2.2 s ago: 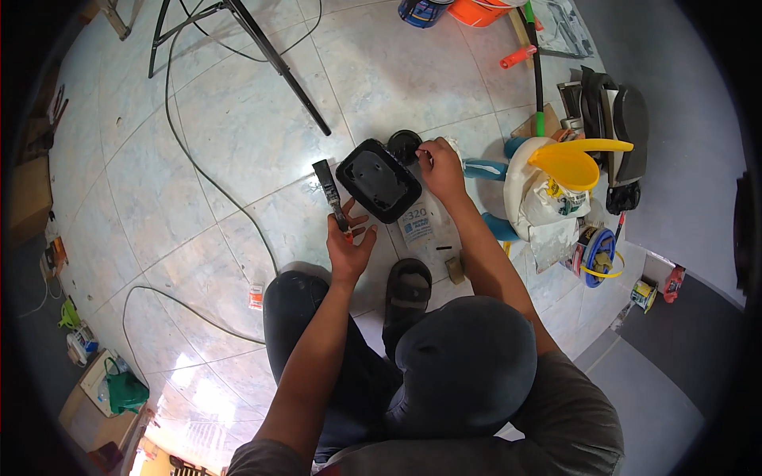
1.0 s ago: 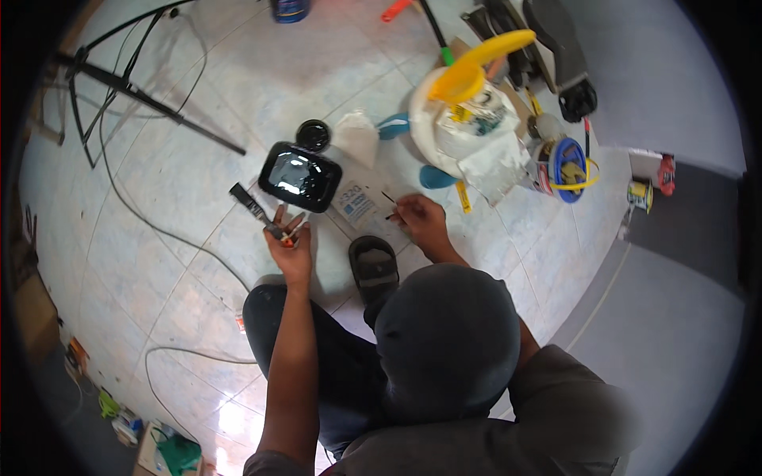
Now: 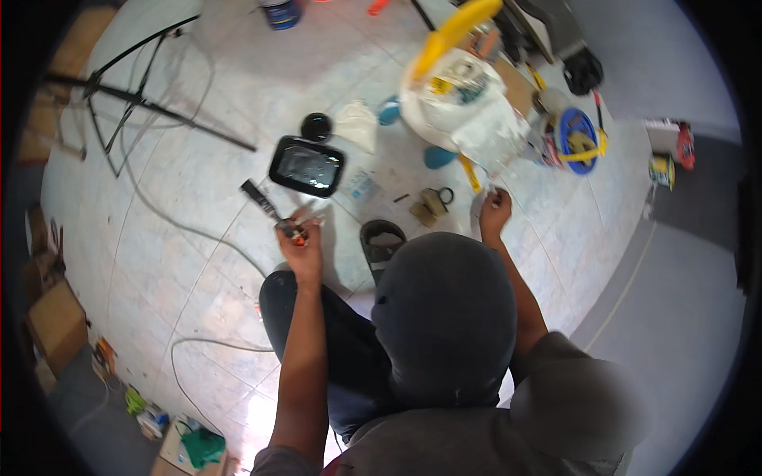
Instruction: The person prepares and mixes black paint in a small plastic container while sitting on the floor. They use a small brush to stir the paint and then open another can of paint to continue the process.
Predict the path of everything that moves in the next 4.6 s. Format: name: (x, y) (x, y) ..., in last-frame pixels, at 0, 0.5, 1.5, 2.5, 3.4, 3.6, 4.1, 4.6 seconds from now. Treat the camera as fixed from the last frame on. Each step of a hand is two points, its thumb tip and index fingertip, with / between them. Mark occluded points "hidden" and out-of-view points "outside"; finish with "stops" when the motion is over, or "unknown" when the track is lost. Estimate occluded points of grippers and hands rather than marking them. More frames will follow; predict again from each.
paintbrush with orange-tipped handle: (272, 211) (347, 183) (321, 161) (240, 211) (198, 200) (227, 221) (223, 221) (246, 211)
black rectangular plastic container: (307, 167) (307, 167) (292, 176) (241, 191) (246, 200) (241, 208) (263, 191) (260, 186)
left hand: (316, 221)/(299, 224) (374, 218)/(356, 206) (291, 200)/(289, 200) (216, 222)/(210, 182) (218, 234)/(212, 180) (213, 240)/(206, 187) (231, 225)/(225, 180) (228, 221)/(225, 179)
right hand: (490, 191)/(493, 188) (347, 201)/(344, 200) (335, 164)/(333, 155) (240, 205)/(233, 194) (217, 214)/(203, 196) (233, 223)/(218, 208) (246, 223)/(225, 211) (253, 221)/(238, 207)

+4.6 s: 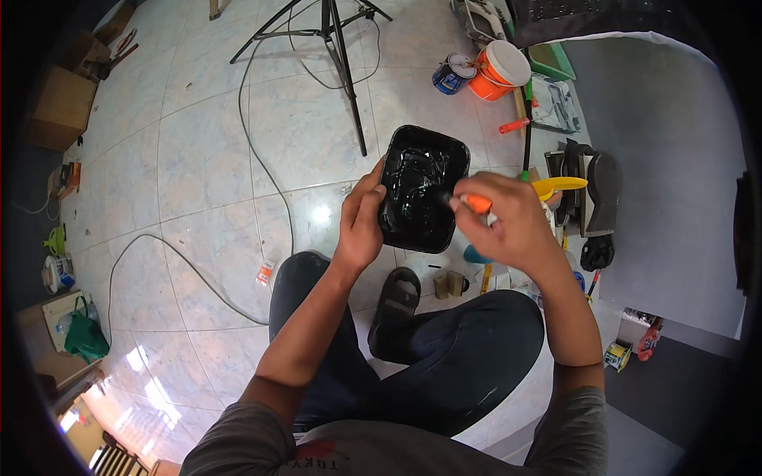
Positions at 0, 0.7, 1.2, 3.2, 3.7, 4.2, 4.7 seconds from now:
paintbrush with orange-tipped handle: (458, 201) (442, 206) (454, 183) (404, 238) stops
black rectangular plastic container: (423, 189) (429, 188) (431, 186) (385, 208) stops
blue paint can: (452, 75) (452, 75) (452, 75) (443, 65) (437, 74) (419, 96) (412, 245)
round metal paint can lid: (461, 65) (461, 65) (461, 65) (451, 57) (444, 63) (425, 87) (421, 248)
thin metal prying tool: (463, 64) (463, 64) (463, 64) hidden hidden hidden (392, 247)
left hand: (378, 189)/(390, 161) (384, 184)/(400, 157) (390, 181)/(403, 156) (350, 192)/(327, 172) (353, 193)/(328, 174) (349, 189)/(323, 169) (300, 183)/(309, 173)
right hand: (452, 209)/(451, 195) (440, 219)/(441, 205) (448, 197)/(451, 185) (467, 89)/(460, 50) (453, 95)/(457, 64) (414, 118)/(430, 81) (379, 253)/(377, 186)

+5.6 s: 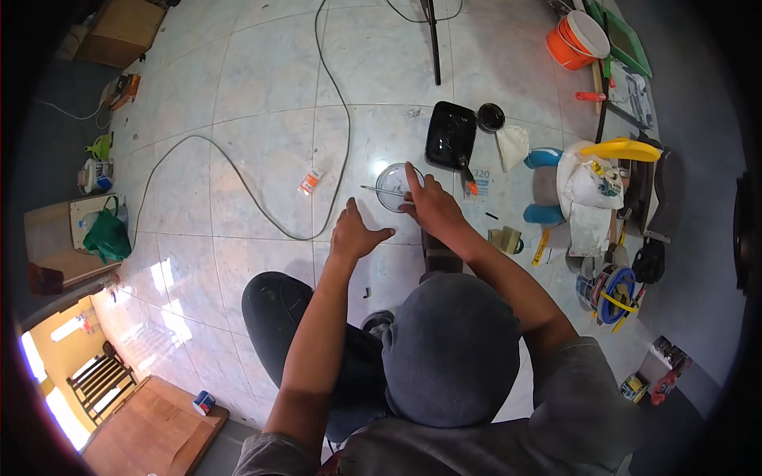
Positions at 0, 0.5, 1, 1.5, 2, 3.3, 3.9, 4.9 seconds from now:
thin metal prying tool: (387, 192) (433, 208) (440, 208) (438, 205) (438, 209) (431, 206) (437, 208) (436, 201)
left hand: (391, 233)/(346, 196) (408, 210)/(386, 158) (409, 210)/(392, 158) (411, 210)/(395, 158) (416, 208)/(395, 161) (413, 210)/(395, 161) (417, 209)/(393, 162) (422, 211)/(389, 153)
right hand: (405, 209)/(413, 165) (456, 244)/(448, 218) (455, 226)/(449, 213) (452, 216)/(449, 208) (446, 225)/(445, 215) (441, 214)/(442, 212) (454, 224)/(442, 210) (454, 215)/(447, 204)

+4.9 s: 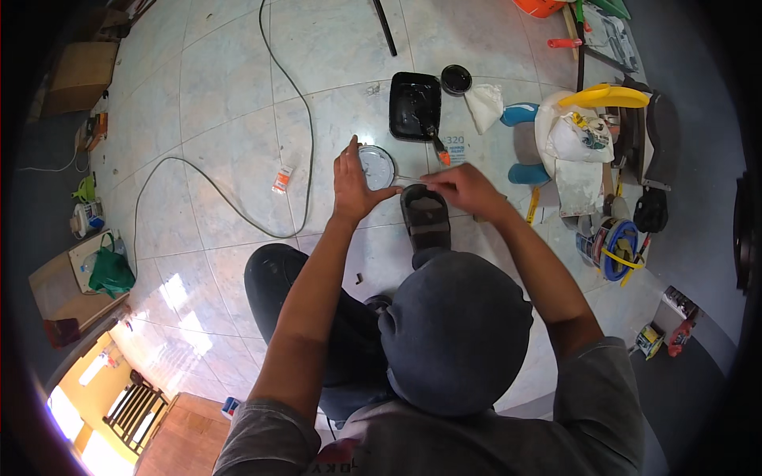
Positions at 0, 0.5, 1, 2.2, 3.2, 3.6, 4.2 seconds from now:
round metal paint can lid: (374, 168) (377, 168) (375, 167) (361, 165) (328, 167) (329, 173) (325, 205)
left hand: (400, 190)/(356, 137) (396, 186)/(365, 143) (393, 182)/(363, 144) (380, 176)/(347, 139) (306, 164)/(325, 145) (343, 183)/(316, 163) (350, 216)/(298, 197)
right hand: (433, 190)/(425, 180) (429, 206)/(422, 189) (417, 182)/(419, 183) (415, 197)/(410, 179) (426, 202)/(424, 190) (428, 200)/(428, 189) (421, 197)/(421, 187)

